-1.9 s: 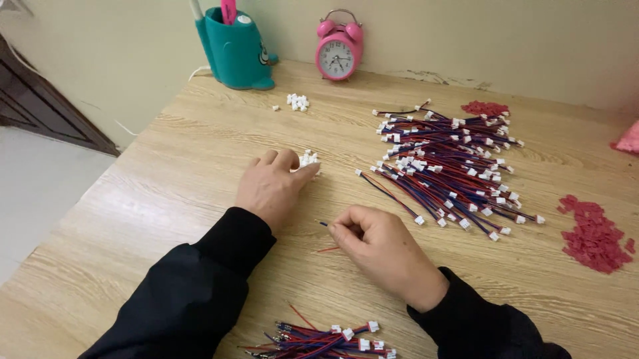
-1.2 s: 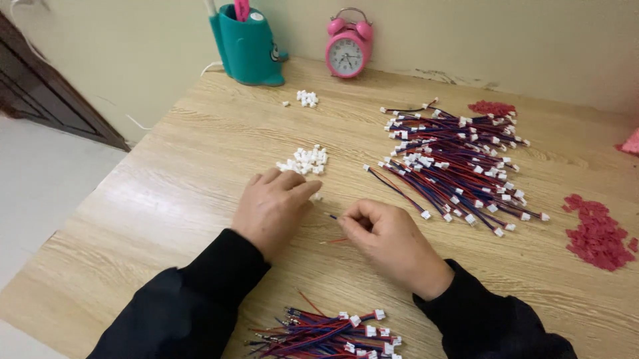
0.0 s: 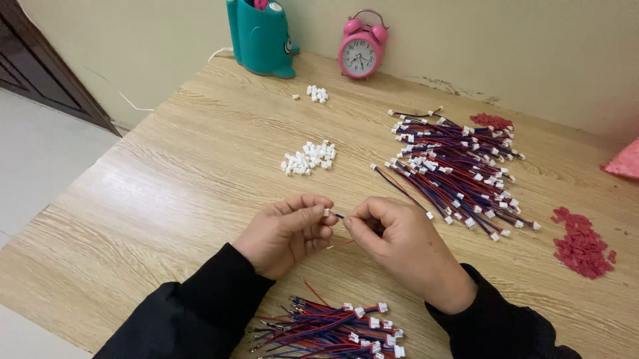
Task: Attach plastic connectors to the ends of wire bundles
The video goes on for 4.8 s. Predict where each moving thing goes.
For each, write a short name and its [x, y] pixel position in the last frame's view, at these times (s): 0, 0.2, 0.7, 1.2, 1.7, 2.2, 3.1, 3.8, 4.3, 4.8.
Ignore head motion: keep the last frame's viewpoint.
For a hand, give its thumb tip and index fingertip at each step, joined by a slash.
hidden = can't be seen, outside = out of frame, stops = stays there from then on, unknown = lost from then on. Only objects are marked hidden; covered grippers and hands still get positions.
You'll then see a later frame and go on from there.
small white plastic connector: [326, 212] [328, 213] [331, 219] [331, 220] [335, 226] [338, 226] [328, 213] [330, 215] stops
left hand: [322, 210]/[327, 204] [322, 214]/[331, 208] [326, 218]/[338, 210] [326, 214]/[339, 212] [328, 221]/[338, 217] [331, 222]/[341, 218] [323, 212]/[331, 207] stops
right hand: [350, 222]/[351, 234] [350, 223]/[353, 233] [353, 226]/[357, 236] [353, 228]/[356, 235] [354, 230]/[358, 238] [350, 226]/[352, 234] [347, 222]/[350, 222] [348, 222]/[353, 223] [344, 222]/[352, 221] [341, 221]/[345, 222]

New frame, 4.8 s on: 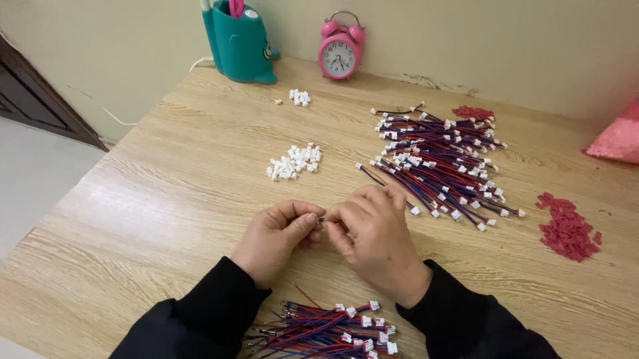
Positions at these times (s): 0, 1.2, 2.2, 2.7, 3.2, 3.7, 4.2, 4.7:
red and blue wire pair: [337, 221] [418, 207] stops
red and blue wire pair: hidden [331, 301] [351, 232] [314, 225] [322, 220] [319, 222] [329, 219] [327, 222]
left hand: [313, 216]/[320, 212] [328, 349]/[320, 297] [308, 230]/[303, 248] [310, 225]/[305, 236] [306, 221]/[306, 223] [297, 217]/[296, 217] [310, 170]/[308, 165] [289, 189]/[296, 176]
right hand: [326, 223]/[329, 223] [349, 299]/[356, 291] [396, 237]/[397, 234] [314, 228]/[324, 235] [318, 221]/[325, 234] [315, 224]/[315, 230] [327, 214]/[330, 223] [325, 217]/[330, 228]

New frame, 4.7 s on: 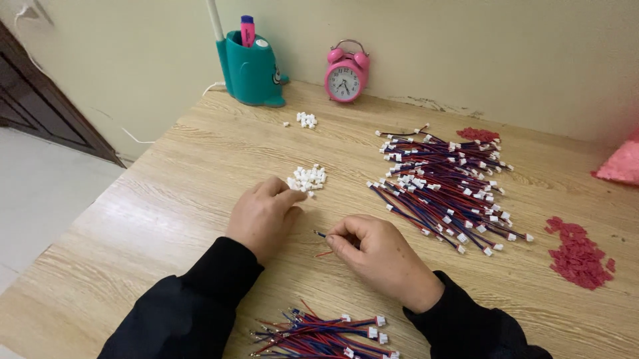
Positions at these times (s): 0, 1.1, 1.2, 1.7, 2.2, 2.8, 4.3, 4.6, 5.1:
red and blue wire pair: [332, 243] [334, 260] [336, 259] [335, 261] [337, 261] [340, 258] [339, 260] [339, 260] [334, 258]
left hand: [295, 209]/[302, 197] [310, 253]/[309, 242] [310, 252]/[311, 242] [306, 251]/[311, 244] [307, 251]/[311, 244] [309, 253]/[312, 245] [309, 252]/[316, 244] [309, 251]/[315, 243] [315, 252]/[315, 255]
right hand: [329, 239]/[334, 249] [332, 257]/[338, 269] [332, 256]/[337, 268] [330, 257]/[336, 269] [331, 259]/[337, 269] [336, 257]/[342, 264] [333, 256]/[341, 269] [332, 259]/[338, 268] [327, 256]/[330, 265]

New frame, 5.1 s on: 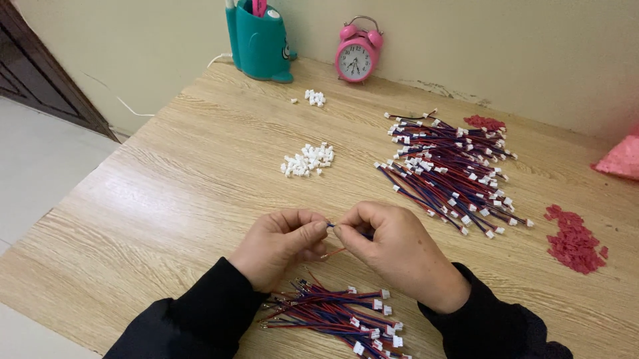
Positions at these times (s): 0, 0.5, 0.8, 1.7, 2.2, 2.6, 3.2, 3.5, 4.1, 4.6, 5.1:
left hand: [323, 227]/[323, 230] [323, 224]/[319, 231] [323, 225]/[322, 229] [318, 221]/[320, 218] [311, 214]/[319, 213] [312, 220]/[319, 215] [315, 221]/[321, 216] [313, 220]/[319, 217] [313, 225]/[318, 216] [320, 227]/[322, 223] [313, 218]/[316, 211]
right hand: [338, 230]/[340, 239] [337, 230]/[340, 237] [339, 232]/[339, 236] [343, 224]/[340, 231] [338, 224]/[338, 231] [340, 227]/[339, 231] [340, 226]/[340, 231] [340, 226]/[340, 230] [342, 226]/[349, 242] [335, 229]/[340, 241] [328, 237]/[321, 229]

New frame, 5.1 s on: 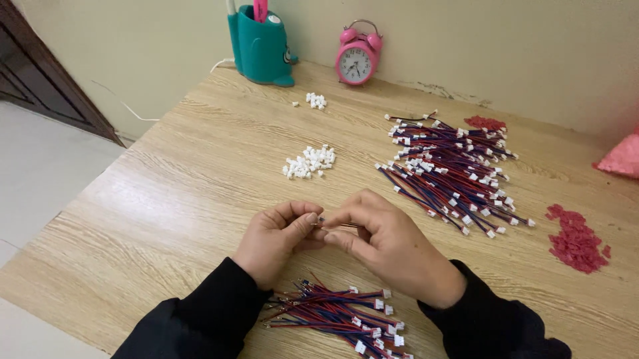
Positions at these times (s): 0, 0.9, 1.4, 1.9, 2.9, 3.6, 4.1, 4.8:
red and blue wire pair: [344, 226] [337, 222] [339, 221] [334, 227] [393, 222] [393, 222] [393, 222] hidden
small white plastic connector: [318, 220] [317, 220] [318, 220] [322, 224] [357, 211] [357, 211] [357, 211] hidden
red and blue wire pair: hidden hidden hidden hidden [332, 293] [335, 258] [370, 258] [348, 207]
left hand: [314, 219]/[317, 212] [314, 219]/[319, 214] [314, 218]/[320, 216] [319, 222]/[323, 219] [332, 313]/[325, 296] [324, 288]/[311, 252] [377, 263]/[376, 267] [352, 214]/[353, 210]
right hand: [328, 237]/[321, 229] [333, 223]/[335, 223] [338, 223]/[341, 226] [327, 229]/[332, 230] [346, 293]/[349, 286] [380, 268]/[381, 266] [384, 270]/[384, 261] [366, 210]/[361, 196]

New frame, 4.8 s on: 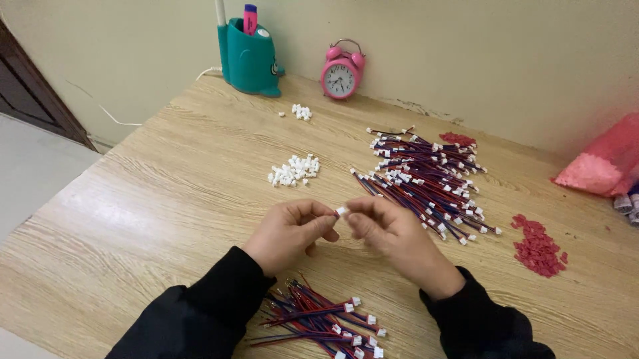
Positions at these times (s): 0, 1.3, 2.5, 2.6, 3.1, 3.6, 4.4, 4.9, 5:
red and blue wire pair: [332, 215] [334, 226] [333, 222] [331, 226] [333, 227] [332, 230] [328, 236] stops
left hand: [336, 222]/[337, 218] [316, 211]/[321, 219] [317, 220]/[317, 223] [316, 225]/[317, 226] [306, 186]/[313, 179] [307, 221]/[304, 215] [303, 226]/[309, 216] [303, 229]/[308, 222] [303, 230]/[308, 224]
right hand: [349, 218]/[344, 205] [338, 227]/[336, 233] [331, 222]/[327, 215] [329, 226]/[323, 225] [331, 226]/[330, 233] [329, 230]/[325, 229] [329, 238]/[326, 238] stops

